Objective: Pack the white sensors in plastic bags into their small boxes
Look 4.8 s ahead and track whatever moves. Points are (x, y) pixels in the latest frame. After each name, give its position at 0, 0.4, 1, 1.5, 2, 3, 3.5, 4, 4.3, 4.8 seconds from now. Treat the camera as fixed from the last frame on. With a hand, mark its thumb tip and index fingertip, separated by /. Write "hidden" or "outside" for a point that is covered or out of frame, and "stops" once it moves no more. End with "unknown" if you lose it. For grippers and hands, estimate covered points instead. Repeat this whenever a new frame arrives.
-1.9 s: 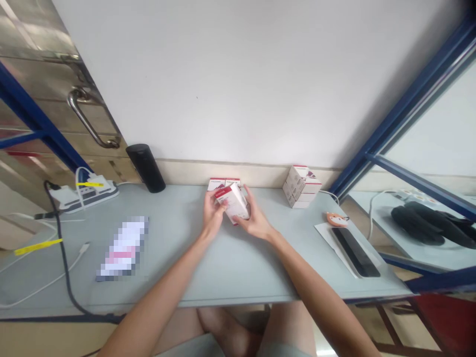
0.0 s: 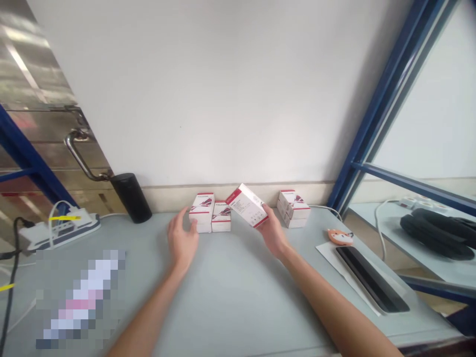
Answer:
small red and white box: (248, 206) (233, 231) (236, 237) (242, 255) (245, 251) (227, 236) (246, 228) (253, 233) (263, 227) (255, 232)
white sensor with antenna: hidden hidden hidden hidden hidden hidden hidden (292, 198) (282, 201) (259, 218)
clear plastic bag: hidden hidden hidden hidden hidden hidden hidden (290, 197) (282, 199) (262, 215)
left hand: (198, 220)/(193, 209) (238, 236)/(228, 210) (239, 252)/(230, 217) (234, 266)/(243, 241) (230, 255)/(248, 253) (230, 241)/(235, 234) (243, 241)/(240, 217) (249, 233)/(250, 219) (256, 219)/(259, 217) (247, 224)/(250, 214)
right hand: (263, 206)/(253, 205) (242, 227)/(242, 211) (239, 240)/(237, 230) (247, 219)/(244, 228) (252, 216)/(251, 216) (241, 229)/(241, 227) (265, 210)/(265, 212) (314, 194)/(311, 197) (309, 195)/(302, 194) (282, 201)/(278, 202)

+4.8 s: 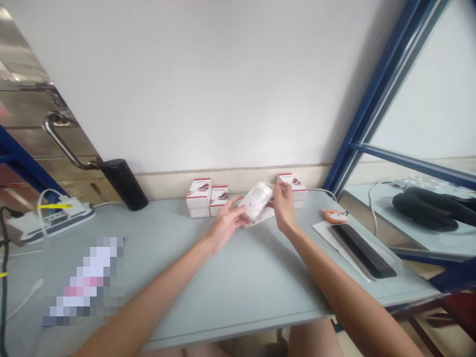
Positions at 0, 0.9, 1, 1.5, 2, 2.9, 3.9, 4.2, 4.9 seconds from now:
white sensor with antenna: (256, 200) (227, 217) (229, 216) (229, 219) (227, 213) (239, 224) (240, 231) (233, 225) (214, 211)
clear plastic bag: (259, 197) (246, 202) (242, 198) stops
left hand: (244, 205)/(246, 197) (223, 208)/(229, 208) (225, 209)/(228, 207) (231, 217)/(222, 215) (223, 208)/(218, 210) (236, 219)/(238, 213) (232, 222)/(249, 222) (227, 218)/(242, 218) (209, 207)/(222, 202)
right hand: (279, 183)/(274, 184) (254, 187)/(257, 179) (251, 192)/(249, 187) (245, 197)/(243, 208) (269, 182)/(270, 180) (300, 167)/(296, 183) (290, 170)/(287, 182) unknown

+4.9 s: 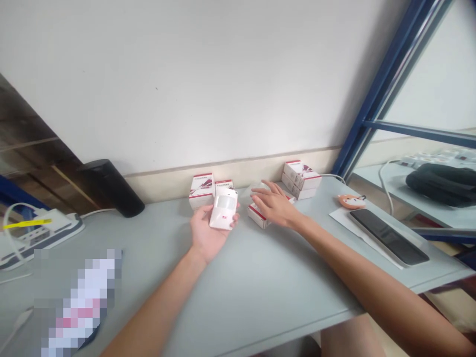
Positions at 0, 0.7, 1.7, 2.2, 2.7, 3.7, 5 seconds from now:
white sensor with antenna: (224, 209) (226, 209) (225, 206) (235, 206) (236, 205) (221, 198) (232, 208)
clear plastic bag: (251, 191) (248, 183) (232, 178) (234, 197) (237, 198) (221, 197) (232, 207)
left hand: (217, 206)/(230, 198) (221, 207)/(229, 199) (219, 197)/(223, 194) (235, 216)/(232, 203) (240, 217)/(238, 203) (225, 203)/(225, 194) (219, 197)/(232, 203)
right hand: (254, 200)/(249, 202) (247, 210)/(235, 192) (247, 213)/(235, 209) (239, 213)/(242, 203) (240, 216)/(247, 207) (240, 210)/(243, 207) (252, 193)/(260, 205)

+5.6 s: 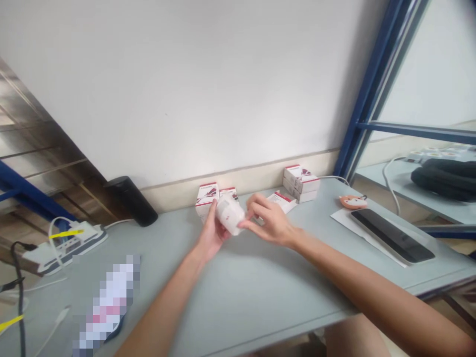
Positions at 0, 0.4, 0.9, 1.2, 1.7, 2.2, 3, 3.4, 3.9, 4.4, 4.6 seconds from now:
small red and white box: (280, 202) (280, 202) (268, 215) (260, 219) (249, 214) (246, 231) (244, 224) (242, 223) (243, 221) (240, 218) (240, 217)
white sensor with antenna: (231, 214) (242, 209) (286, 188) (278, 198) (260, 190) hidden hidden hidden hidden hidden hidden
clear plastic bag: (231, 213) (242, 208) (286, 188) (278, 198) (260, 190) hidden hidden hidden hidden hidden hidden
left hand: (218, 198)/(233, 206) (229, 206)/(237, 202) (256, 236)/(257, 223) (252, 236)/(246, 229) (248, 229)/(235, 230) (252, 226)/(234, 201) (251, 226)/(239, 208) (246, 224)/(238, 214) (244, 223)/(238, 214) (239, 223)/(236, 211) (238, 222)/(235, 212)
right hand: (240, 228)/(249, 218) (248, 229)/(238, 194) (279, 202)/(279, 184) (276, 211)/(273, 192) (261, 198)/(258, 184) (260, 233)/(236, 211) (251, 208)/(251, 201) (251, 211)/(248, 210) (252, 208)/(248, 205) (251, 213)/(247, 213) (249, 215)/(246, 210)

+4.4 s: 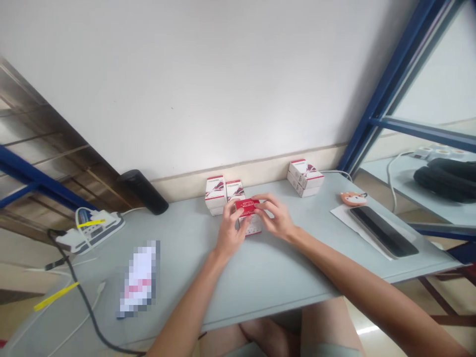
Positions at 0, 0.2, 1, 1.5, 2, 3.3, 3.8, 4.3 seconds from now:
small red and white box: (248, 215) (248, 215) (246, 213) (248, 185) (230, 187) (233, 183) stops
small red and white box: (306, 173) (306, 173) (306, 173) (306, 173) (306, 173) (250, 210) (248, 215) (247, 213)
left hand: (246, 218)/(244, 209) (245, 218)/(244, 210) (247, 219)/(241, 204) (216, 204)/(207, 193) (214, 204)/(205, 195) (251, 220)/(236, 201) (254, 222)/(238, 201) (256, 226)/(253, 214)
right hand: (258, 211)/(254, 211) (256, 213)/(253, 208) (254, 213)/(252, 205) (255, 203)/(260, 186) (235, 200)/(228, 194) (264, 208)/(257, 197) (260, 211)/(254, 199) (265, 194)/(264, 212)

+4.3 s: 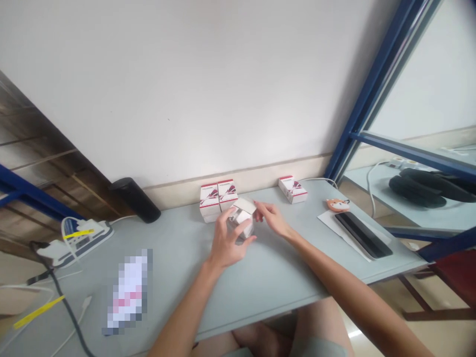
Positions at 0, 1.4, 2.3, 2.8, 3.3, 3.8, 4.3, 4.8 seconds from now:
small red and white box: (241, 220) (239, 214) (240, 213) (238, 208) (242, 212) (239, 211) (238, 218) (245, 215)
small white mounting bracket: hidden (246, 219) (250, 218) (263, 209) (270, 210) (270, 210) (270, 210) hidden
left hand: (250, 233)/(247, 221) (243, 227)/(240, 222) (239, 224)/(242, 217) (237, 221)/(236, 212) (241, 224)/(240, 213) (239, 222)/(238, 211) (238, 228)/(250, 219) (242, 223)/(246, 207)
right hand: (258, 202)/(258, 219) (249, 218)/(248, 216) (256, 215)/(251, 211) (262, 202)/(263, 203) (271, 199)/(269, 200) (252, 218)/(247, 219) (249, 214)/(249, 214) (259, 201)/(260, 205)

